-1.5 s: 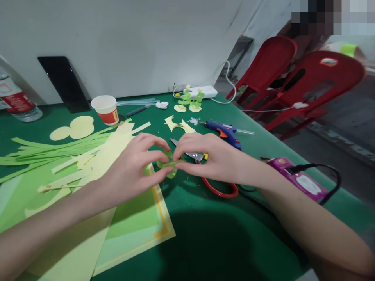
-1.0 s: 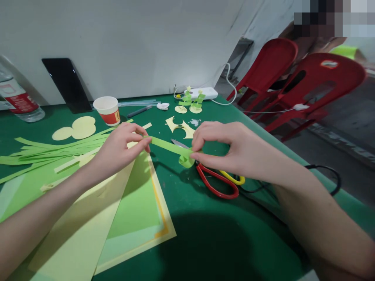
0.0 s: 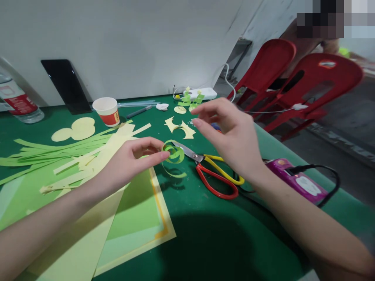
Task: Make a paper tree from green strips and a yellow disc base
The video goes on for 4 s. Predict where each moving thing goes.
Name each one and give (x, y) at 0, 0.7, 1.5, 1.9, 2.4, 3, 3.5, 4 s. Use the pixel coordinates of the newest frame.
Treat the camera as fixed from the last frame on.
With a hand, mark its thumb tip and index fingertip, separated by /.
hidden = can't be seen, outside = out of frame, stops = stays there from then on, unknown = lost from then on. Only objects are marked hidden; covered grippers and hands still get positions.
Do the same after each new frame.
curled green paper strip: (173, 155) (170, 162) (164, 179) (172, 175) (164, 160) (172, 167) (165, 153) (167, 159)
left hand: (171, 155)/(166, 156) (171, 153)/(168, 160) (175, 164)/(180, 165) (176, 171)/(179, 174) (170, 153)/(174, 159) (140, 120)/(146, 114) (161, 158)/(157, 157) (160, 159)/(149, 156)
right hand: (192, 124)/(188, 124) (181, 148)/(177, 155) (183, 154)/(177, 159) (183, 162)/(178, 164) (170, 158)/(171, 156) (170, 157)/(175, 161) (170, 148)/(168, 145) (164, 166)/(159, 147)

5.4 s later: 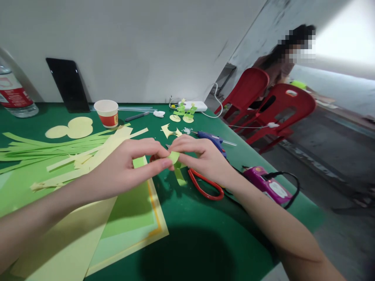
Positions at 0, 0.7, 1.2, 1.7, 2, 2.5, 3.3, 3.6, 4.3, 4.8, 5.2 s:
curled green paper strip: (176, 165) (155, 168) (172, 172) (180, 154) (167, 159) (168, 165) (168, 165) (169, 168) (171, 169) (170, 172) (173, 167)
left hand: (172, 161)/(171, 175) (163, 152)/(164, 162) (166, 164)/(160, 166) (163, 154)/(173, 142) (175, 174)/(180, 154) (160, 169)/(177, 161) (163, 170)/(177, 162) (161, 172)/(178, 166) (175, 165)/(182, 148) (178, 172)/(176, 169) (177, 169)/(182, 161)
right hand: (173, 155)/(168, 163) (177, 140)/(170, 137) (177, 162)/(180, 166) (189, 145)/(190, 149) (182, 153)/(177, 159) (173, 158)/(174, 163) (176, 161)/(172, 166) (175, 162)/(173, 169) (184, 157)/(183, 164) (182, 158)/(180, 159) (188, 151)/(187, 157)

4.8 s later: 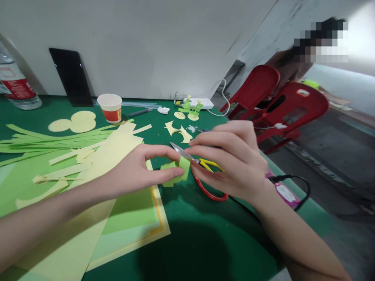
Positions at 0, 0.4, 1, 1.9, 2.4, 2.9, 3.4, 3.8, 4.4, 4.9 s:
curled green paper strip: (176, 171) (179, 165) (197, 145) (177, 157) (171, 164) (181, 183) (192, 174) (183, 168) (161, 174) (179, 186)
left hand: (184, 171)/(182, 167) (183, 168)/(188, 160) (175, 146)/(185, 135) (167, 149)/(172, 143) (180, 157)/(179, 166) (177, 163)/(179, 177) (183, 161)/(188, 166) (179, 163)/(186, 168) (167, 161)/(189, 150) (187, 179)/(190, 183)
right hand: (189, 157)/(188, 158) (196, 150)/(195, 155) (212, 134)/(208, 143) (186, 146)/(186, 151) (184, 149)/(185, 152) (184, 161)/(178, 167) (181, 153)/(182, 161) (182, 148)/(184, 154) (205, 119)/(206, 125) (187, 138)/(187, 144)

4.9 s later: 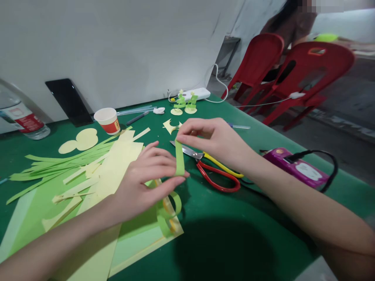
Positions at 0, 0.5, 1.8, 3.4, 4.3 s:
curled green paper strip: (175, 187) (195, 155) (187, 176) (176, 152) (178, 150)
left hand: (182, 179)/(186, 183) (156, 143)/(160, 134) (183, 184)/(184, 160) unknown
right hand: (175, 138)/(178, 144) (201, 116)/(199, 116) (234, 135)/(211, 118) (192, 131)/(197, 138) (186, 137)/(189, 137)

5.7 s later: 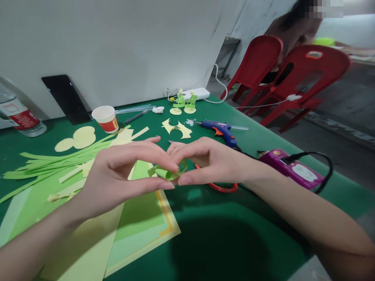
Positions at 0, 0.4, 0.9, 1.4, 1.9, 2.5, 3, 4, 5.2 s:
curled green paper strip: (168, 173) (167, 177) (172, 172) (175, 165) (180, 163) (187, 167) (173, 168) (175, 170) (164, 169)
left hand: (173, 187)/(184, 176) (170, 187)/(182, 185) (169, 187)/(186, 181) (161, 174)/(171, 169) (157, 168)/(180, 168) (160, 168)/(183, 167) (168, 168)/(174, 168) (166, 168)/(181, 170) (165, 167)/(177, 164)
right hand: (178, 188)/(168, 182) (178, 183)/(171, 185) (181, 178)/(174, 175) (173, 170)/(167, 167) (175, 175)/(169, 170) (168, 186)/(163, 177) (164, 181)/(161, 176) (174, 182)/(170, 177) (166, 179)/(161, 169)

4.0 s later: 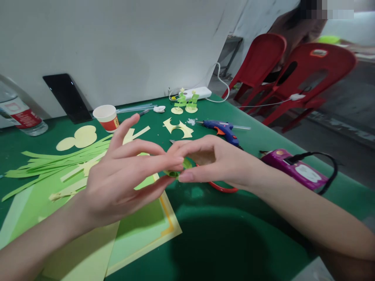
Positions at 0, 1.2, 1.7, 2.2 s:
curled green paper strip: (178, 169) (167, 169) (170, 182) (172, 188)
left hand: (168, 167)/(184, 169) (168, 166)/(179, 164) (174, 175)/(187, 175) (167, 172)/(187, 166)
right hand: (176, 181)/(173, 177) (168, 178)/(163, 169) (173, 194)/(171, 183) (169, 183)/(164, 178)

